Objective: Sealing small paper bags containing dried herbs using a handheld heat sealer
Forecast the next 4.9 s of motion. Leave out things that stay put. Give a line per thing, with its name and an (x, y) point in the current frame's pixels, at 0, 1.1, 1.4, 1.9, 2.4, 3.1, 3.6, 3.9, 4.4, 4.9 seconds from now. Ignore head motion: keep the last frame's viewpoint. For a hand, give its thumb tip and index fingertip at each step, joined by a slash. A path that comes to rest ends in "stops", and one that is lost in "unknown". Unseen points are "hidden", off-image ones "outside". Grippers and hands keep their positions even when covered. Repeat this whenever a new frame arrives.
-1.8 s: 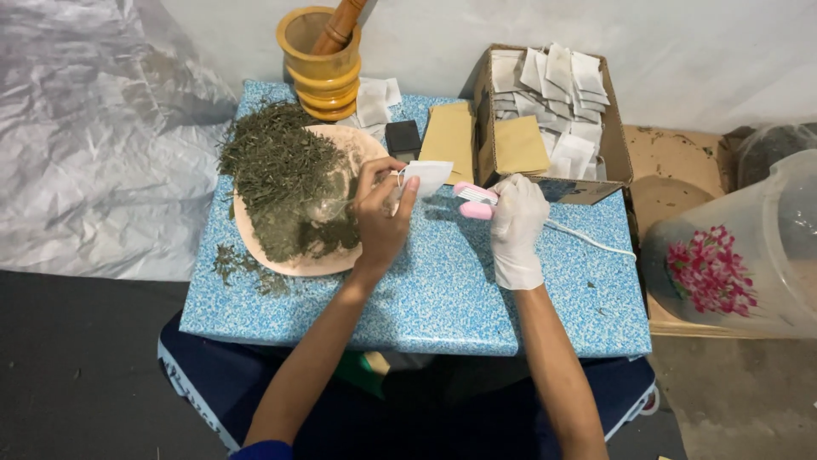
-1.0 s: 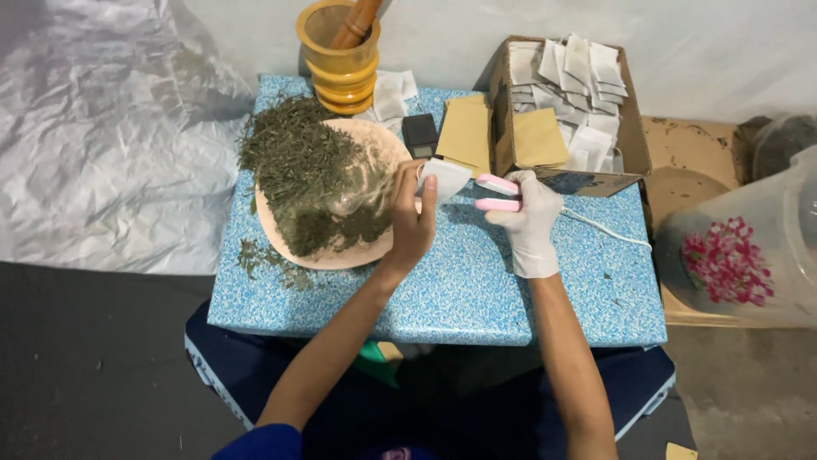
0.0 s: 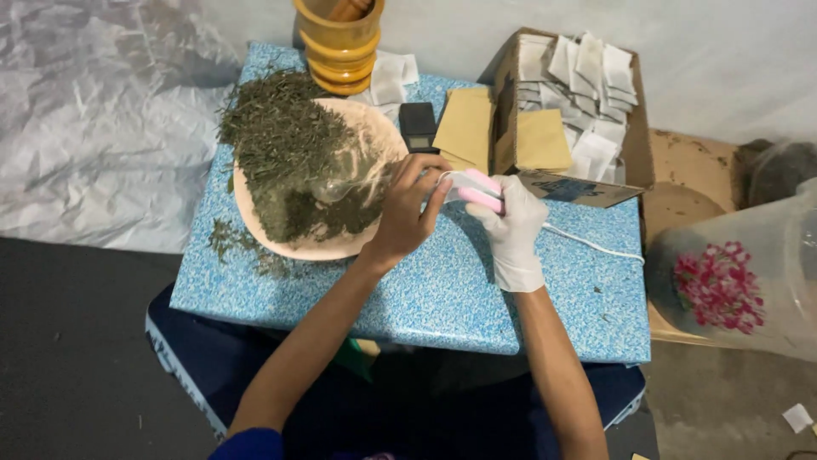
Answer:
white paper tea bag: (453, 187) (462, 196) (460, 197) (460, 198) (461, 198) (440, 205) (436, 201) (444, 208) (448, 211) (459, 209)
pink handheld heat sealer: (486, 192) (487, 195) (487, 195) (489, 196) (490, 196) (477, 203) (474, 200) (475, 204) (477, 207) (484, 204)
left hand: (450, 180)/(448, 183) (458, 188)/(464, 192) (458, 191)/(464, 193) (460, 191)/(466, 192) (459, 191)/(465, 190) (469, 204)/(472, 191) (468, 203)/(471, 189) (476, 213)/(478, 197) (481, 220)/(477, 192) (460, 207)/(463, 201)
right hand: (465, 211)/(491, 186) (464, 206)/(489, 191) (459, 211)/(490, 192) (456, 204)/(488, 192) (457, 205)/(489, 192) (451, 209)/(477, 199) (478, 198)/(479, 196) (490, 192)/(494, 200) (498, 194)/(490, 201) (504, 191)/(495, 199)

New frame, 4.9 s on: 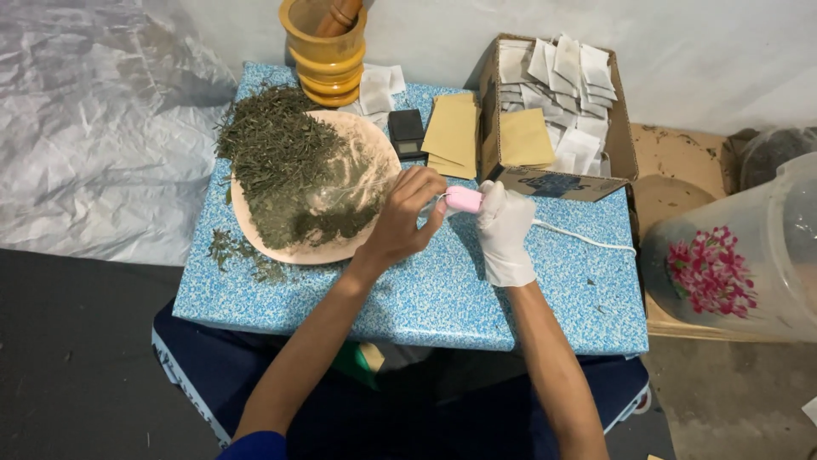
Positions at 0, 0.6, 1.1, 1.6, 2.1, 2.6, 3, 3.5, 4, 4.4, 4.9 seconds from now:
white paper tea bag: (446, 206) (451, 203) (454, 209) (457, 209) (457, 211) (457, 209) (457, 209) (456, 206) (447, 196) (453, 199) (430, 178)
pink handheld heat sealer: (471, 201) (477, 196) (477, 195) (481, 194) (480, 196) (482, 195) (483, 195) (484, 194) (495, 191) (504, 192) (526, 188)
left hand: (444, 203)/(448, 197) (444, 192)/(444, 196) (447, 197)/(442, 197) (450, 198)/(444, 196) (450, 198)/(444, 194) (450, 198)/(445, 192) (449, 198)/(443, 192) (445, 195)/(441, 190) (427, 186)/(426, 188) (434, 189)/(432, 191) (410, 181)/(417, 177)
right hand: (489, 187)/(482, 195) (505, 181)/(487, 196) (500, 184)/(491, 194) (506, 184)/(496, 194) (501, 186)/(496, 194) (505, 185)/(498, 195) (506, 185)/(499, 194) (509, 184)/(501, 195) (526, 183)/(513, 195) (532, 183)/(518, 193) (514, 193)/(522, 187)

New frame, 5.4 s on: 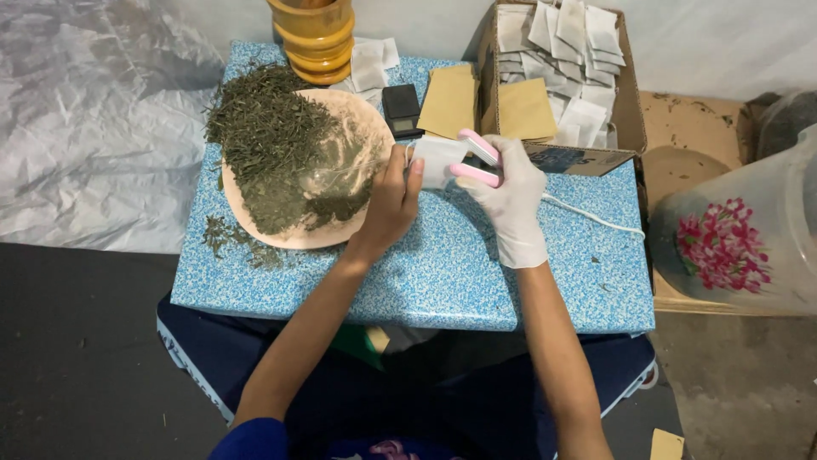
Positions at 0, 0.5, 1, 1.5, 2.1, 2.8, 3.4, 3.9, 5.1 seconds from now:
white paper tea bag: (438, 161) (440, 179) (441, 183) (442, 183) (431, 189) (427, 191) (428, 201) (426, 198) (446, 190)
pink handheld heat sealer: (483, 161) (474, 168) (472, 169) (472, 169) (462, 180) (460, 186) (458, 188) (452, 185) (471, 178)
left hand: (420, 165)/(422, 168) (436, 171)/(432, 176) (436, 170)/(432, 178) (439, 175)/(434, 178) (446, 183)/(447, 166) (458, 195)/(449, 179) (464, 199)/(458, 183) (463, 197)/(456, 177) (458, 188)/(448, 191)
right hand: (447, 181)/(481, 143) (445, 182)/(473, 168) (445, 180)/(472, 167) (445, 181)/(473, 167) (439, 192)/(467, 177) (468, 173)/(480, 184) (467, 174)/(480, 180) (453, 178)/(475, 178) (487, 167)/(491, 178)

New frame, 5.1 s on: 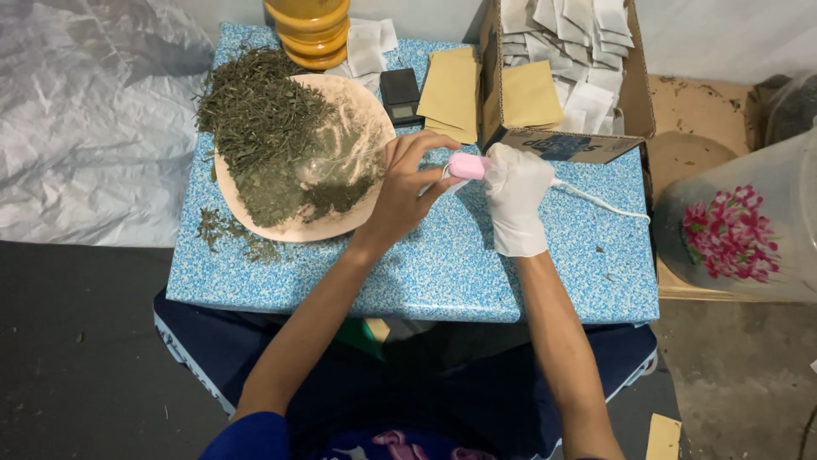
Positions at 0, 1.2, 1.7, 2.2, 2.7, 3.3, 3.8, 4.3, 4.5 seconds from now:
white paper tea bag: (449, 180) (448, 169) (407, 127) (446, 128) (445, 142) (450, 175) (450, 185) (450, 190) (440, 174)
pink handheld heat sealer: (475, 167) (489, 164) (534, 153) (490, 150) (496, 136) (481, 157) (480, 160) stops
left hand: (462, 179)/(452, 181) (451, 165)/(456, 165) (402, 133)/(402, 129) (450, 128)/(446, 128) (434, 140)/(429, 132) (449, 160)/(453, 149) (447, 166)/(452, 151) (446, 168)/(450, 156) (445, 172)/(452, 150)
right hand: (491, 155)/(495, 166) (512, 157)/(511, 164) (546, 139)/(545, 158) (453, 176)/(491, 136) (464, 158)/(505, 111) (450, 179)/(483, 153) (446, 175)/(485, 155) (448, 173)/(483, 160) (448, 181)/(481, 161)

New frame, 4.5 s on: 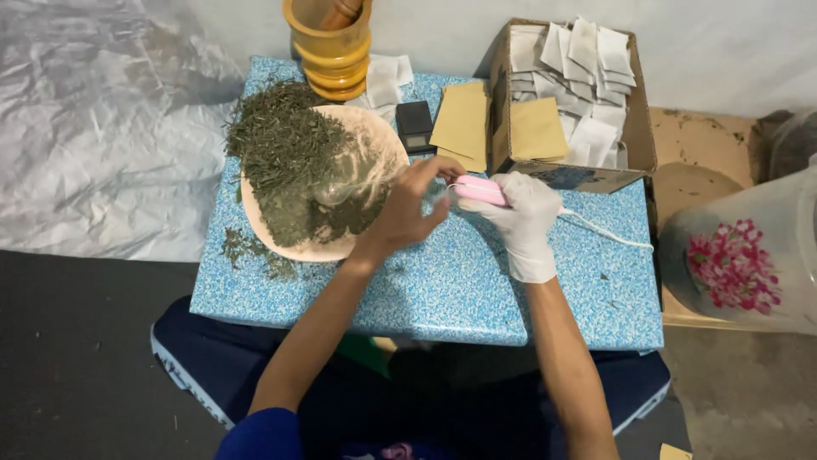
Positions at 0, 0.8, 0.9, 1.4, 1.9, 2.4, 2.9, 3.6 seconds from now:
white paper tea bag: (453, 201) (452, 217) (459, 215) (459, 209) (460, 204) (461, 199) (471, 199) (473, 199)
pink handheld heat sealer: (486, 192) (475, 199) (471, 200) (472, 205) (472, 205) (494, 193) (498, 192) (506, 190)
left hand: (458, 199)/(465, 179) (469, 199)/(458, 204) (470, 201)/(453, 203) (475, 206)/(451, 206) (477, 208)/(452, 206) (484, 210)/(473, 190) (476, 199)/(471, 202) (476, 198)/(465, 208)
right hand: (460, 207)/(492, 190) (455, 208)/(478, 199) (473, 192)/(477, 198) (482, 189)/(490, 195) (482, 189)/(490, 201) (512, 176)/(511, 190) (529, 174)/(515, 192) (542, 176)/(527, 186)

